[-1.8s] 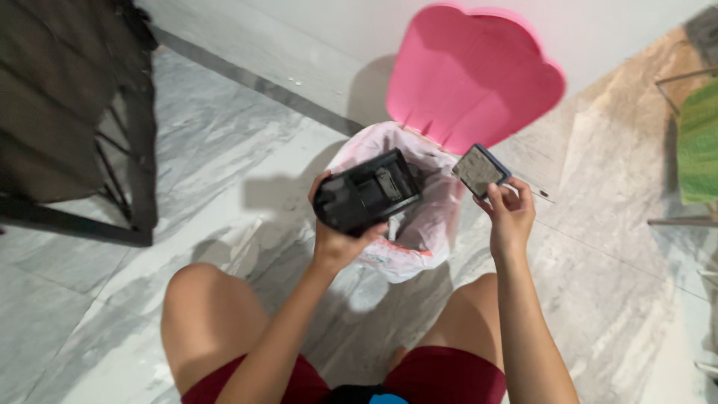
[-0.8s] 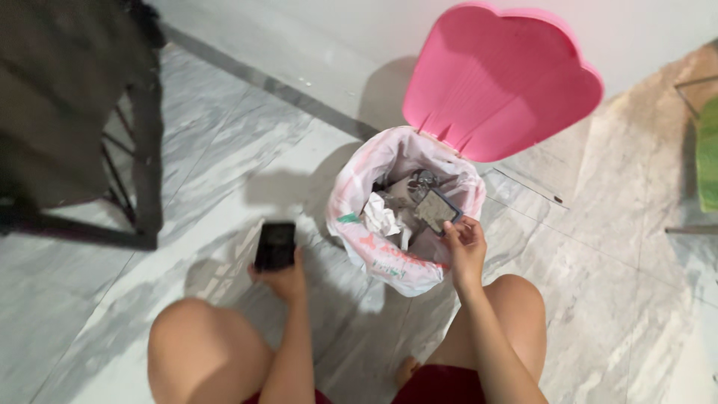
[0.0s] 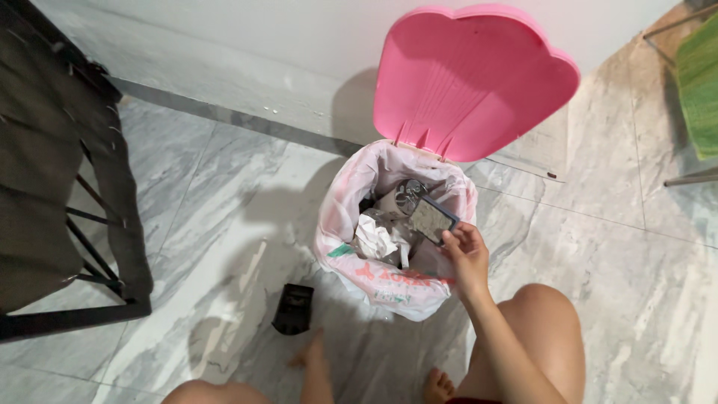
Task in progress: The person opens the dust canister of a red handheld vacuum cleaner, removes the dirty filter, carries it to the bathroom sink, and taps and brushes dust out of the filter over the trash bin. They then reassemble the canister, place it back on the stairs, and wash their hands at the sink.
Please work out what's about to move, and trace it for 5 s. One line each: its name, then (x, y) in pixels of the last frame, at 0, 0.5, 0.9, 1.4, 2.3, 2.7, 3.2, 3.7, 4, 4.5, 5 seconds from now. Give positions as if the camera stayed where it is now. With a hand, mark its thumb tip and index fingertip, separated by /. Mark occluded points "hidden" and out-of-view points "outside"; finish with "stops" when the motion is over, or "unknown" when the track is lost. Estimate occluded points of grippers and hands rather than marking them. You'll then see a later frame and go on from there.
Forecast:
square pleated filter with dark frame: (433, 221) (428, 213) (430, 215) (427, 215) (424, 212) (456, 214) (479, 265) (432, 316) (465, 274) (441, 238) (446, 216)
thin dusty gray mesh filter pad: (430, 221) (425, 213) (426, 216) (424, 220) (404, 235) (399, 236) (393, 237) (387, 238) (388, 237) (384, 218) (383, 218)
left hand: (312, 312)/(268, 342) (416, 230)/(409, 209) (428, 218)/(413, 193) (427, 227)/(416, 204) (387, 223)/(386, 217) (395, 251)/(391, 253) (397, 251)/(391, 253) (367, 233)/(367, 228) (368, 233)/(369, 227) (366, 221)/(354, 207) (366, 219)/(353, 206)
right hand: (447, 235)/(453, 228) (446, 227)/(450, 219) (440, 233)/(448, 223) (434, 233)/(442, 224) (432, 227)/(442, 219) (463, 231)/(474, 221) (483, 264)/(477, 261) (437, 304)/(436, 303) (465, 273)/(463, 271) (465, 256)/(452, 247) (478, 237)/(472, 234)

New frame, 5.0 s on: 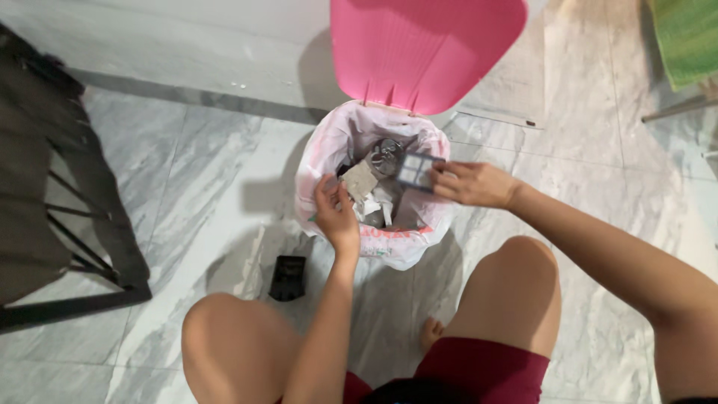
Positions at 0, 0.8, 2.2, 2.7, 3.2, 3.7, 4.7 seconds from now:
square pleated filter with dark frame: (420, 172) (394, 196) (413, 167) (395, 186) (418, 144) (436, 135) (455, 139)
thin dusty gray mesh filter pad: (359, 181) (380, 153) (348, 174) stops
left hand: (342, 183)/(328, 172) (363, 160)/(354, 154) (333, 175)/(327, 165) (332, 174)/(326, 165) (332, 175)/(326, 167) stops
right hand: (452, 189)/(445, 186) (406, 207)/(396, 190) (394, 214)/(405, 178) (397, 215)/(398, 173) (427, 167)/(420, 125) (436, 157)/(448, 118) (450, 169)/(454, 136)

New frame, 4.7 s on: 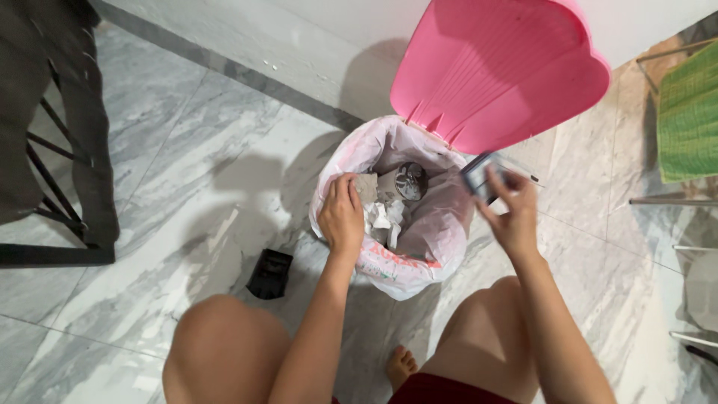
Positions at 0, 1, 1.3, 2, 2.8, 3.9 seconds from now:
square pleated filter with dark frame: (484, 177) (493, 204) (485, 203) (445, 194) (405, 296) hidden
thin dusty gray mesh filter pad: (366, 187) (364, 190) (364, 191) (370, 184) (372, 200) (383, 202)
left hand: (352, 183)/(351, 177) (350, 185)/(350, 179) (350, 184)/(350, 179) (354, 188)/(345, 176) (355, 197)/(352, 191) (371, 204)/(372, 197)
right hand: (469, 206)/(483, 175) (529, 204)/(472, 195) (527, 210)/(474, 192) (433, 208)/(470, 193) (445, 273)/(446, 272) (393, 202)/(389, 194)

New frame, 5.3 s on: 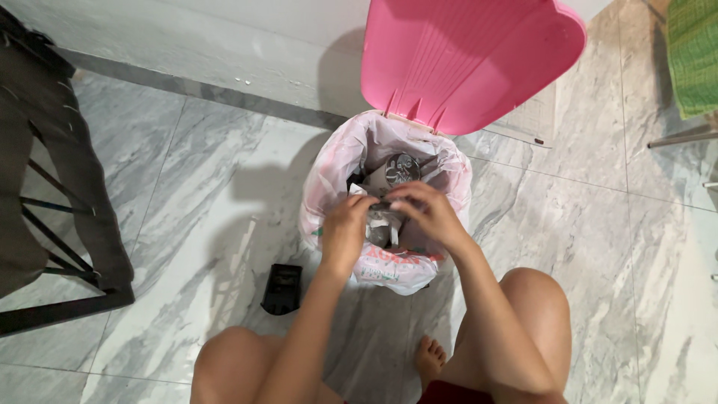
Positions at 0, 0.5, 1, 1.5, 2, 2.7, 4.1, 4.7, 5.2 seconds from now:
thin dusty gray mesh filter pad: (381, 205) (384, 210) (396, 205) (410, 208) (421, 198) (390, 202) (397, 194) (400, 198) (391, 191)
left hand: (363, 211)/(373, 200) (376, 212)/(363, 180) (373, 206)/(376, 192) (410, 212)/(403, 191) (380, 199)/(380, 184) (366, 212)/(370, 198) (366, 200)/(371, 190) (399, 202)/(391, 188) (383, 188)/(383, 188)
right hand: (393, 206)/(388, 197) (392, 210)/(392, 202) (421, 213)/(419, 210) (422, 212)/(422, 215) (440, 210)/(440, 214) (444, 201)/(445, 196) (429, 192)/(422, 186) (407, 191)/(408, 186) (406, 200)/(412, 185)

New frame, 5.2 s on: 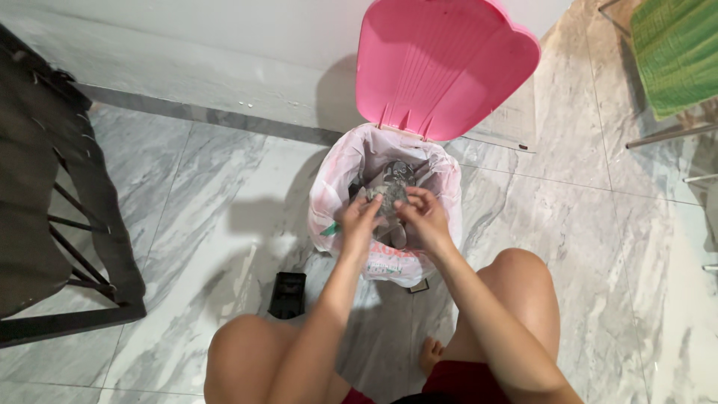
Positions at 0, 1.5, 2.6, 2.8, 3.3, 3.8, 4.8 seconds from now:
thin dusty gray mesh filter pad: (387, 199) (397, 177) (396, 183) (401, 183) (398, 188) (390, 201) (381, 189)
left hand: (379, 196)/(379, 196) (412, 198)/(377, 164) (369, 176)/(375, 178) (392, 186)/(381, 172) (370, 181)/(367, 159) (379, 187)/(378, 190) (357, 185)/(356, 186)
right hand: (401, 206)/(406, 192) (409, 177)/(409, 165) (409, 186)/(412, 178) (404, 195)/(412, 175) (407, 193)/(414, 176) (389, 197)/(390, 192) (404, 170)/(407, 164)

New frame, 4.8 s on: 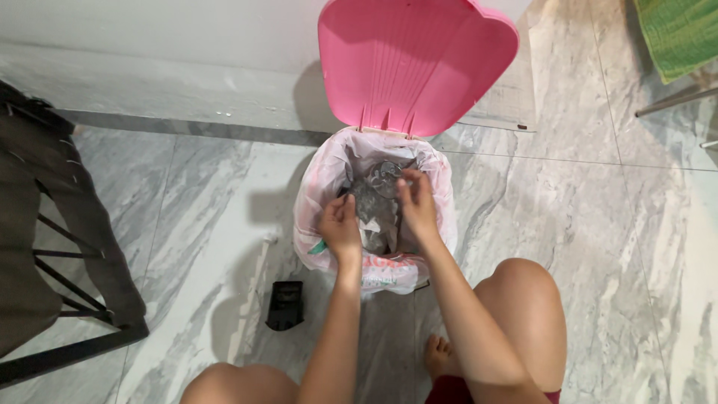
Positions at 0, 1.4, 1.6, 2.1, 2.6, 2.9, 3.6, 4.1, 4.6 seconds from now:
square pleated filter with dark frame: (422, 285) hidden hidden hidden (498, 211) (453, 206) (427, 185) (444, 191) (437, 186)
thin dusty gray mesh filter pad: (376, 200) (386, 209) (378, 203) (356, 209) (353, 198) (359, 172) (349, 196) stops
left hand: (352, 197)/(351, 197) (384, 212)/(376, 204) (381, 218)/(376, 205) (354, 211)/(344, 203) (356, 201)/(352, 196) (360, 179)/(360, 184) (343, 202)/(344, 189) stops
right hand: (397, 180)/(401, 172) (496, 208)/(499, 206) (419, 256)/(427, 254) (393, 273)/(408, 265) (491, 203)/(514, 210) (439, 212)/(468, 197) (426, 202)/(419, 175) (465, 171)/(443, 180) (454, 161)/(438, 178)

